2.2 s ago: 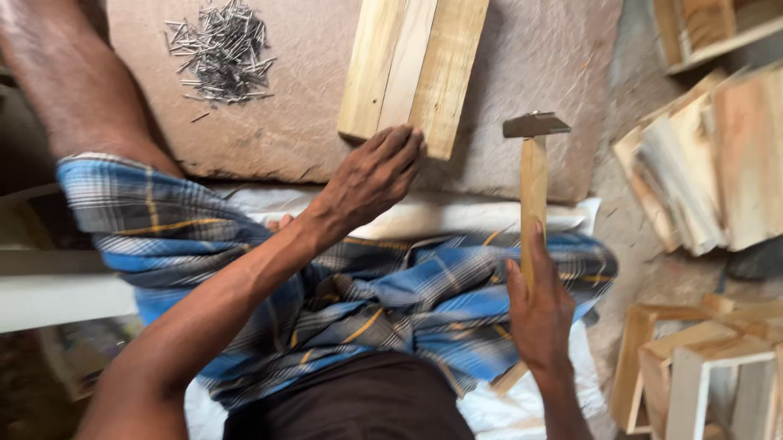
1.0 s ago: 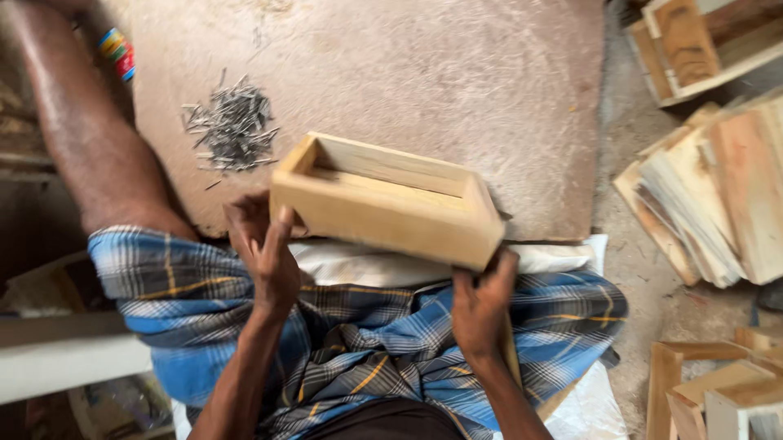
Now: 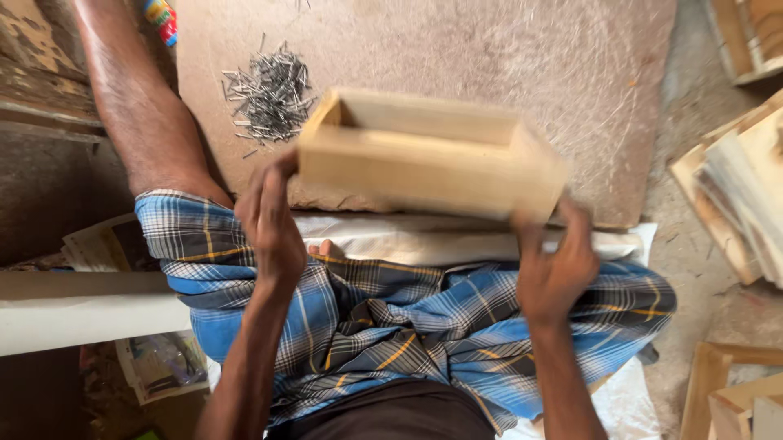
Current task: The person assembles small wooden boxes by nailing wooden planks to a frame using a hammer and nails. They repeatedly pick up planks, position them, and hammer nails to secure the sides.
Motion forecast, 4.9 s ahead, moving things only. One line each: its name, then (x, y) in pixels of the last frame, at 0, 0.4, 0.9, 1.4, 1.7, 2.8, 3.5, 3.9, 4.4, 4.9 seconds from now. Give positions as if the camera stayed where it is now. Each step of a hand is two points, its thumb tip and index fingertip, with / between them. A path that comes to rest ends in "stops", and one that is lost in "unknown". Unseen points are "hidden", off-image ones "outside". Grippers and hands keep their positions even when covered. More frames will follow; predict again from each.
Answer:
small wooden box: (431, 156) (440, 98) (441, 83) (428, 83) stops
wooden-handled hammer: (530, 295) (530, 295) (530, 295) (611, 273) (647, 263) (647, 258) (660, 200) (650, 211) (581, 215) (615, 115)
left hand: (281, 179)/(298, 152) (345, 111)/(331, 68) (347, 114)/(332, 80) (315, 91)/(304, 73) (293, 96)/(286, 88) (412, 99)/(417, 93) (540, 99)/(541, 101) (533, 74)/(561, 53) (528, 71)/(543, 41) (529, 73)/(531, 55)
right hand: (533, 217)/(549, 208) (512, 117)/(524, 112) (524, 132)/(527, 133) (523, 177)/(523, 162) (535, 252)/(570, 221) (552, 244)/(587, 211) (550, 214)/(579, 178) (548, 222)/(580, 189) (531, 265)/(552, 224) (561, 213)/(616, 169)

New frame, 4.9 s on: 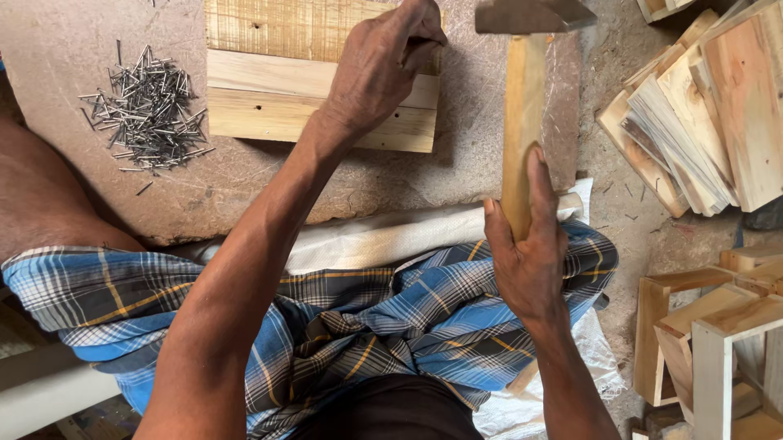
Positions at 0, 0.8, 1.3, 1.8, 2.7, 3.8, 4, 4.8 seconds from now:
small wooden box: (322, 71) (325, 70) (318, 72) (319, 54) stops
wooden-handled hammer: (522, 134) (708, 227) (733, 290) (475, 214) (486, 201) (482, 194) (483, 191) (484, 153)
left hand: (434, 43)/(432, 22) (406, 18)/outside (399, 12)/outside (286, 35)/outside (106, 44)/(97, 24) (331, 84)/(346, 68) (418, 72)/(430, 63) (432, 76)/(427, 66)
right hand: (488, 207)/(539, 157) (543, 229)/(561, 214) (521, 218)/(550, 176) (458, 271)/(488, 226) (462, 262)/(496, 217) (463, 253)/(499, 209) (462, 254)/(498, 208) (478, 228)/(505, 178)

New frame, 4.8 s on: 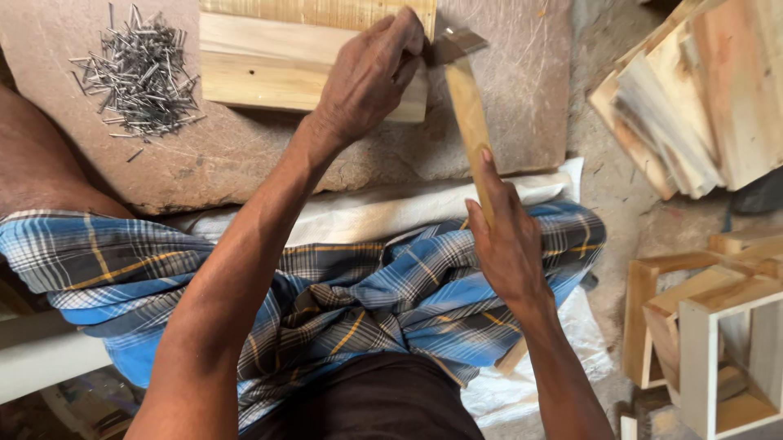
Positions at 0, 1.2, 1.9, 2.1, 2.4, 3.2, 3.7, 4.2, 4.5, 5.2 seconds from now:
small wooden box: (316, 49) (301, 42) (322, 43) (322, 43) (322, 43) (322, 43) (322, 43) (326, 49) (327, 52) (343, 153)
wooden-handled hammer: (475, 134) (552, 145) (473, 198) (471, 191) (471, 191) (472, 202) (482, 153) (500, 157) (705, 253) (470, 241)
small steel nail: hidden hidden hidden hidden (98, 58) (435, 77) hidden hidden hidden hidden
left hand: (422, 59)/(416, 49) (353, 28)/outside (140, 57)/(122, 44) (146, 46)/(137, 45) (122, 35)/(119, 24) (429, 80)/(434, 60) (425, 74)/(422, 68) unknown
right hand: (470, 209)/(495, 158) (501, 194)/(524, 161) (459, 244)/(495, 198) (460, 245)/(493, 200) (461, 244)/(491, 198) (461, 234)/(479, 186) (469, 219)/(499, 173) (486, 232)/(491, 216) (538, 245)/(531, 226) (449, 288)/(479, 240)

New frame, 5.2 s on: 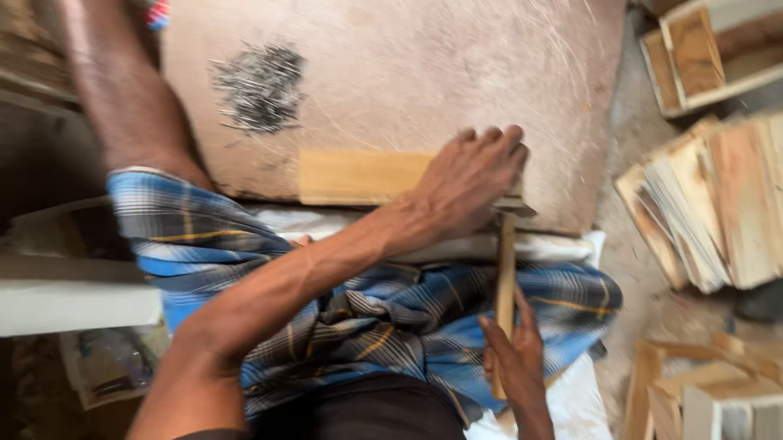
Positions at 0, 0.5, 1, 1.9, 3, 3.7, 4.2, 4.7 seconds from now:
small wooden box: (410, 189) (435, 104) (414, 109) (432, 112) (440, 112) (440, 117) (442, 105) (442, 105)
wooden-handled hammer: (505, 287) (517, 293) (550, 285) (561, 280) (534, 266) (534, 270) (534, 261) (586, 192)
left hand: (496, 184)/(522, 144) (371, 97)/(351, 78) (279, 98)/(266, 79) (270, 96)/(270, 91) (541, 151)/(530, 149) (530, 147)/(529, 146) (522, 105)/(533, 100) (522, 104)/(529, 89)
right hand: (483, 324)/(512, 288) (492, 322)/(527, 287) (525, 315)/(559, 289) (528, 172)/(532, 163) (521, 263)/(553, 234) (516, 263)/(546, 229) (519, 291)/(535, 253) (539, 252)/(584, 218)

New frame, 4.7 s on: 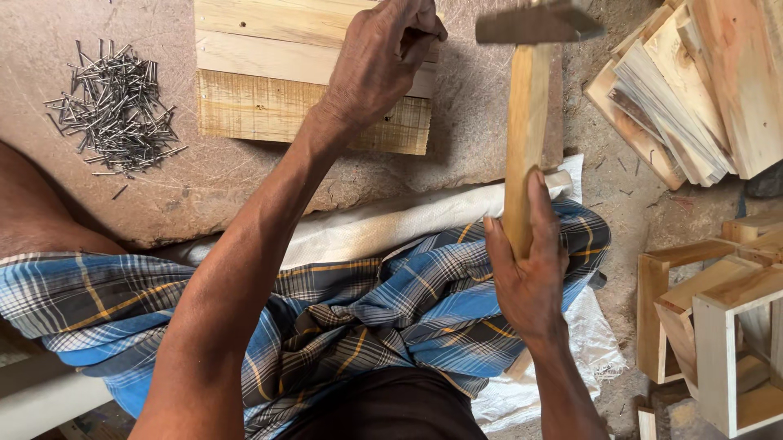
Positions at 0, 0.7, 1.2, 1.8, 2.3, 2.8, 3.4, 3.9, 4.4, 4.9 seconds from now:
small wooden box: (314, 67) (314, 67) (310, 58) (309, 60) (309, 60) (309, 60) (309, 60) (309, 60) (308, 70) (296, 80)
wooden-handled hammer: (526, 141) (501, 144) (500, 108) (486, 155) (477, 209) (481, 208) (465, 218) (488, 152) (480, 152) (466, 165)
small steel nail: hidden hidden hidden hidden (99, 128) (93, 122) (433, 63) hidden hidden hidden
left hand: (429, 34)/(428, 12) (417, 62)/(422, 41) (417, 144)/(414, 135) (393, 154)/(413, 145) (112, 117)/(99, 115) (115, 91)/(114, 83) (421, 70)/(425, 52) (423, 69)/(414, 61) (385, 59)/(396, 25) (369, 59)/(386, 24)
right hand: (487, 224)/(530, 174) (491, 220)/(518, 167) (497, 193)/(526, 142) (473, 232)/(503, 179) (449, 269)/(490, 218) (452, 268)/(493, 216) (449, 274)/(486, 218) (476, 228)/(508, 180) (492, 224)/(505, 191) (485, 232)/(507, 195)

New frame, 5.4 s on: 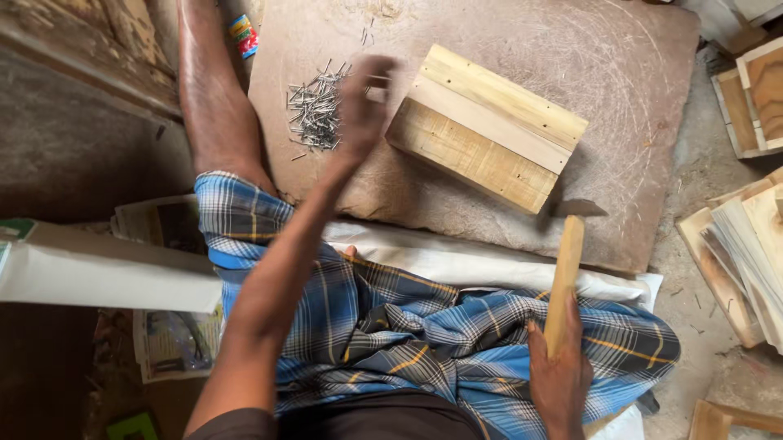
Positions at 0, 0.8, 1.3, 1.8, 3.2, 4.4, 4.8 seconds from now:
small wooden box: (486, 130) (486, 130) (486, 130) (486, 130) (474, 135) (530, 106) (497, 100)
wooden-handled hammer: (564, 281) (555, 271) (558, 271) (594, 259) (579, 269) (674, 313) (518, 286)
left hand: (394, 84)/(402, 61) (316, 38)/(314, 35) (544, 176)/(552, 172) (540, 176)/(536, 172) (478, 194)/(518, 125) (476, 78)/(482, 52) (450, 59)/(454, 41)
right hand: (531, 323)/(575, 290) (527, 318)/(568, 285) (532, 320)/(573, 283) (554, 314)/(599, 282) (552, 334)/(582, 299) (611, 345)/(657, 324) (485, 312)/(525, 282)

